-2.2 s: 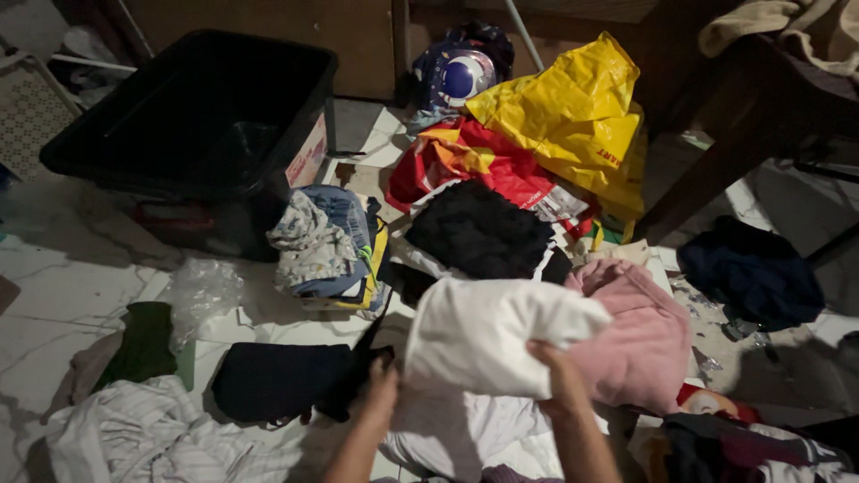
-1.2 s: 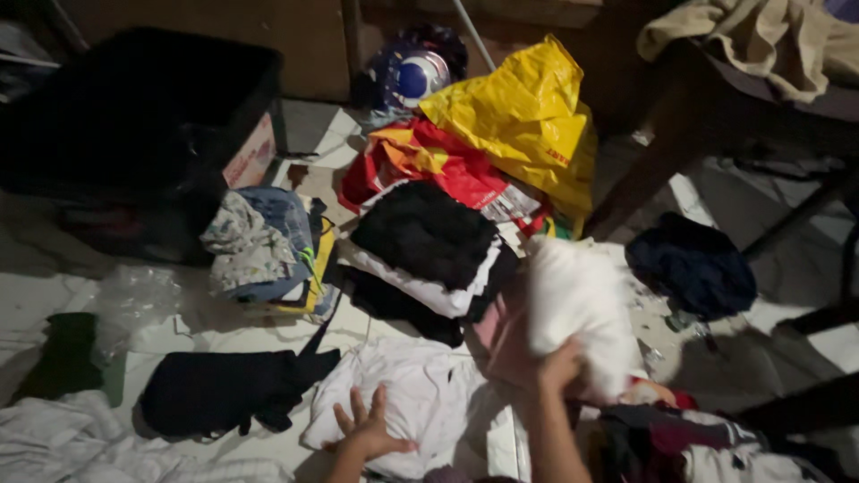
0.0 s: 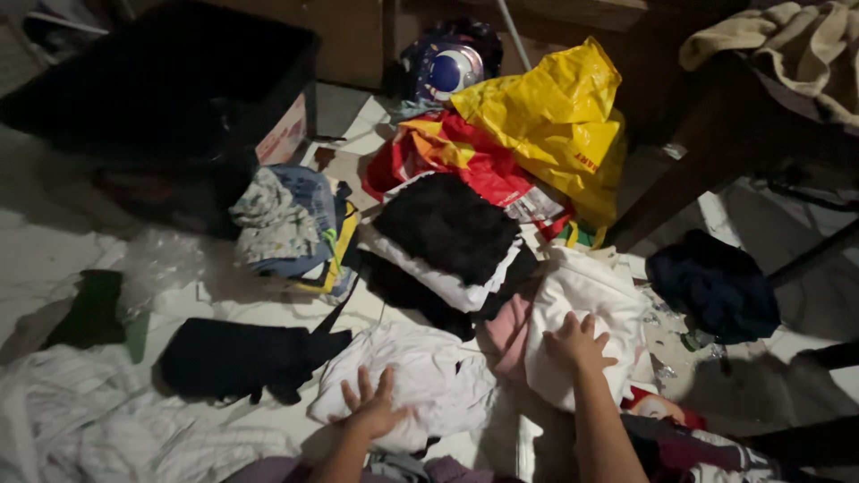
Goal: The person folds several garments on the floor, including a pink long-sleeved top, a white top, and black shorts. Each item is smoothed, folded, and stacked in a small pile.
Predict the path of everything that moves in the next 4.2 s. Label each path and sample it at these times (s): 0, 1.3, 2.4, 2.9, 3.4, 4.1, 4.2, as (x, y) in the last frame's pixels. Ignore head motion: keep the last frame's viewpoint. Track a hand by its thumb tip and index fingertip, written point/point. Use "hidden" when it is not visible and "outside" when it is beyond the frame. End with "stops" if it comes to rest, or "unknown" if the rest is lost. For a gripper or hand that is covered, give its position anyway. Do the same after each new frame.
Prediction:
folded cream-white garment: (585, 322) (510, 354) stops
white top: (403, 382) (354, 382) (393, 361) (397, 378) (386, 383) (329, 396) (327, 389)
left hand: (412, 412)/(389, 369) (337, 340)/(350, 334) (317, 341)/(312, 318) (390, 409)/(395, 377) (325, 352)/(338, 343) (208, 349)/(221, 310) (202, 347)/(216, 310)
right hand: (543, 333)/(568, 313) (355, 418)/(351, 394) (466, 358)/(476, 347) (453, 374)/(458, 369) (478, 355)/(481, 358) (472, 395)/(468, 381) (481, 380)/(478, 365)

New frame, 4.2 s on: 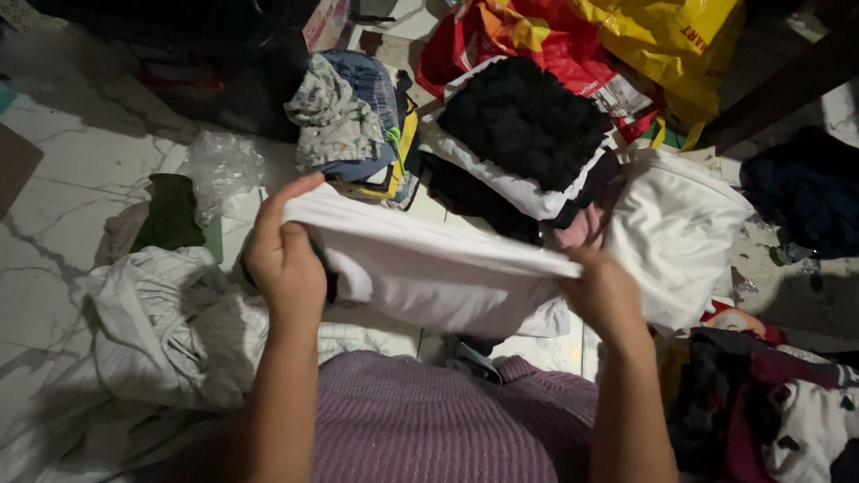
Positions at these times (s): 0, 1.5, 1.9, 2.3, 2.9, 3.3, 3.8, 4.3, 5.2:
white top: (436, 268) (489, 224) (446, 226) (469, 266) (422, 262) (439, 254) (415, 228) (352, 227) (431, 210)
left hand: (292, 223)/(304, 183) (292, 199)/(307, 177) (294, 207)/(285, 201) (381, 246)/(379, 226) (485, 289)/(482, 291) (430, 245)/(427, 216) (379, 245)/(284, 169) (387, 254)/(370, 185) (307, 228)/(270, 167)
right hand: (565, 276)/(562, 261) (632, 228)/(668, 217) (647, 231)/(656, 219) (589, 238)/(590, 231) (531, 256)/(524, 252) (470, 302)/(471, 292) (455, 297)/(476, 286) (482, 270)/(493, 231) (557, 235)/(578, 212)

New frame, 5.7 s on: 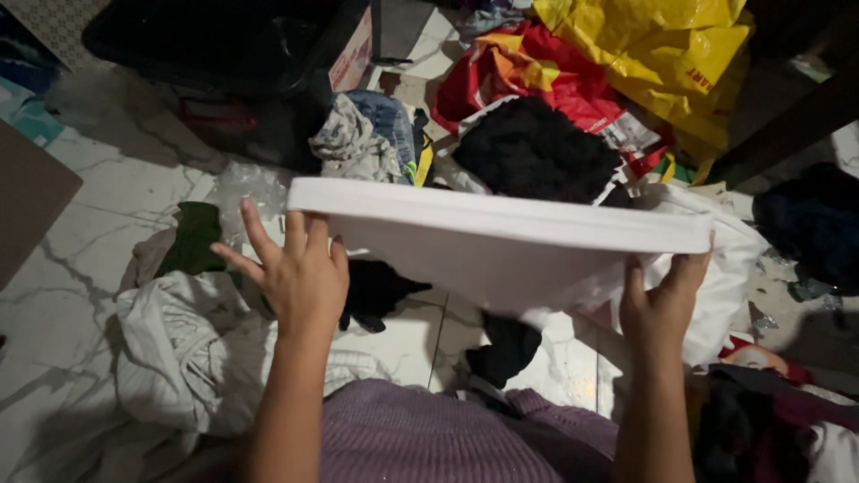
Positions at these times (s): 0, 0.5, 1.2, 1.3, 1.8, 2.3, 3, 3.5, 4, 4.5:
white top: (497, 241) (496, 260) (485, 288) (474, 288) (475, 301) (479, 307) (567, 155) (580, 142) (618, 143) (589, 191)
left hand: (329, 243)/(314, 217) (340, 249)/(318, 239) (312, 234)/(309, 222) (327, 231)/(329, 221) (491, 302)/(493, 264) (468, 287)/(474, 256) (440, 262)/(432, 215) (484, 300)/(459, 228) (429, 271)/(433, 255) (334, 239)/(330, 225)
right hand: (634, 257)/(699, 222) (687, 268)/(697, 263) (672, 271)/(667, 264) (634, 264)/(629, 259) (500, 302)/(500, 275) (496, 283)/(500, 250) (573, 57)/outside outside outside (590, 77)/(632, 15)

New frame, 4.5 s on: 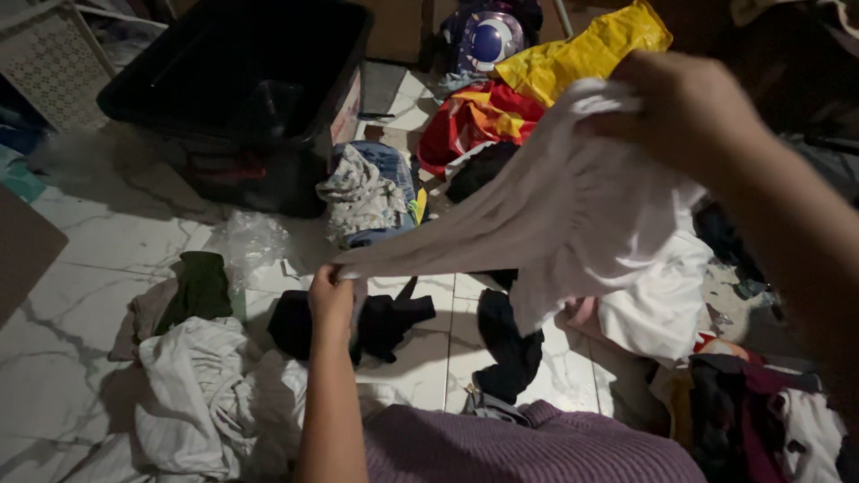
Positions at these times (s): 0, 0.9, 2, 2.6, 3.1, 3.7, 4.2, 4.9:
white top: (584, 215) (490, 321) (531, 335) (522, 313) (490, 302) (498, 309) (639, 270) (702, 275)
left hand: (349, 275)/(344, 263) (341, 296)/(337, 285) (549, 360)/(538, 336) (505, 367)/(497, 347) (502, 359)/(482, 350) (515, 343)/(515, 345) (631, 269)/(628, 254) (668, 289)/(658, 275)
right hand: (587, 128)/(611, 86) (579, 352)/(565, 341) (637, 405)/(609, 382) (525, 271)/(516, 259) (495, 333)/(491, 304) (523, 317)/(515, 306) (649, 283)/(618, 286) (736, 266)/(728, 260)

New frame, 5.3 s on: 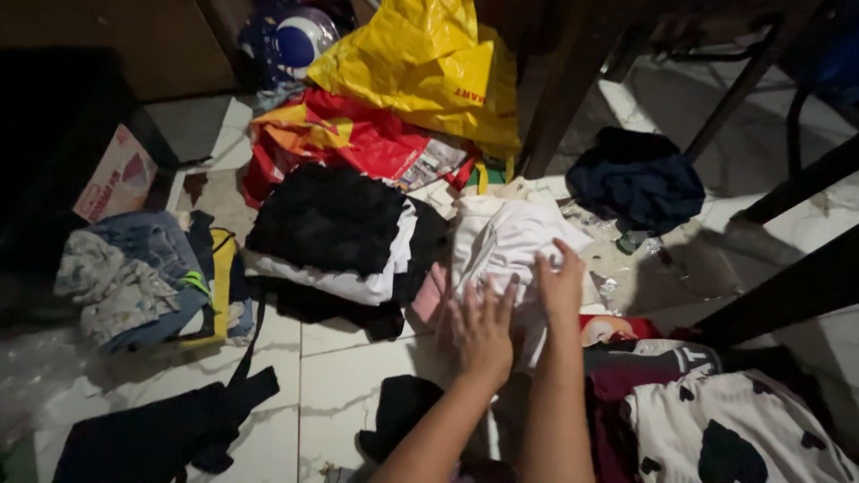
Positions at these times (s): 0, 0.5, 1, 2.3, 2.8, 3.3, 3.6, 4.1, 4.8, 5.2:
white top: (521, 262) (516, 267) (510, 285) stops
folded dark garment with straps: (154, 433) (154, 433) (154, 433) (174, 429) (162, 403) (245, 331) (290, 323) (373, 283) (386, 324) (274, 349)
left hand: (497, 327)/(497, 290) (475, 367)/(479, 347) (391, 401)/(387, 387) (135, 462)/(75, 465) (116, 411)/(105, 417) (211, 347)/(190, 326) (249, 345)/(218, 315) (347, 262)/(314, 247) (337, 311)/(320, 295) (210, 357)/(242, 331)
right hand: (538, 260)/(557, 245) (489, 278)/(519, 247) (484, 275)/(513, 249) (386, 330)/(395, 291) (381, 326)/(393, 286) (356, 358)/(365, 315) (391, 345)/(378, 330) (430, 330)/(375, 327) (424, 345)/(409, 320) (308, 384)/(304, 359)

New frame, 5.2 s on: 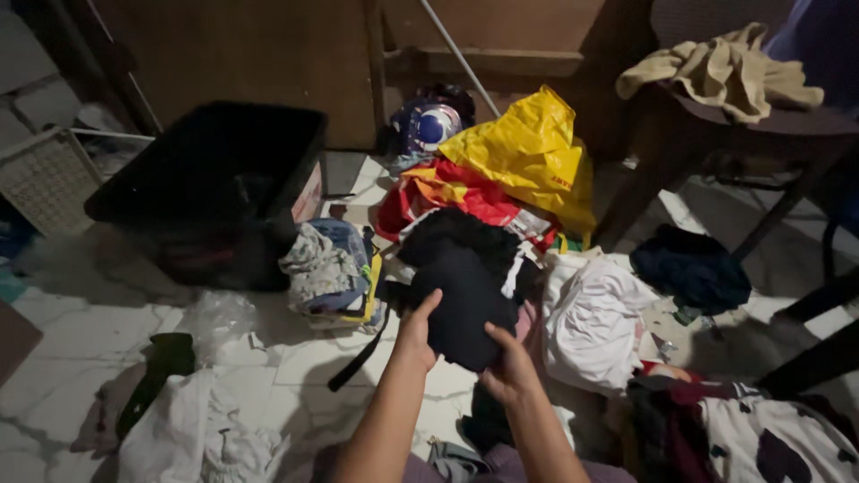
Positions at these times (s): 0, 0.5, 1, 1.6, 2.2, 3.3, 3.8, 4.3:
folded dark garment with straps: (460, 306) (422, 314) (340, 220) (332, 247) stops
black garment: (445, 302) (445, 302) (445, 302) (445, 302) (445, 302) (445, 302) (446, 307) (436, 329)
left hand: (439, 293)/(443, 289) (399, 282)/(409, 290) (282, 277)/(252, 277) (293, 272)/(268, 272) (306, 271)/(281, 265) (368, 265)/(346, 254) (373, 267)/(354, 260) (372, 266)/(356, 258)
right hand: (489, 327)/(476, 318) (449, 326)/(435, 310) (362, 235)/(360, 218) (343, 260)/(373, 230) (366, 295)/(377, 261) (506, 330)/(525, 312) (482, 347)/(488, 338) (418, 401)/(426, 391)

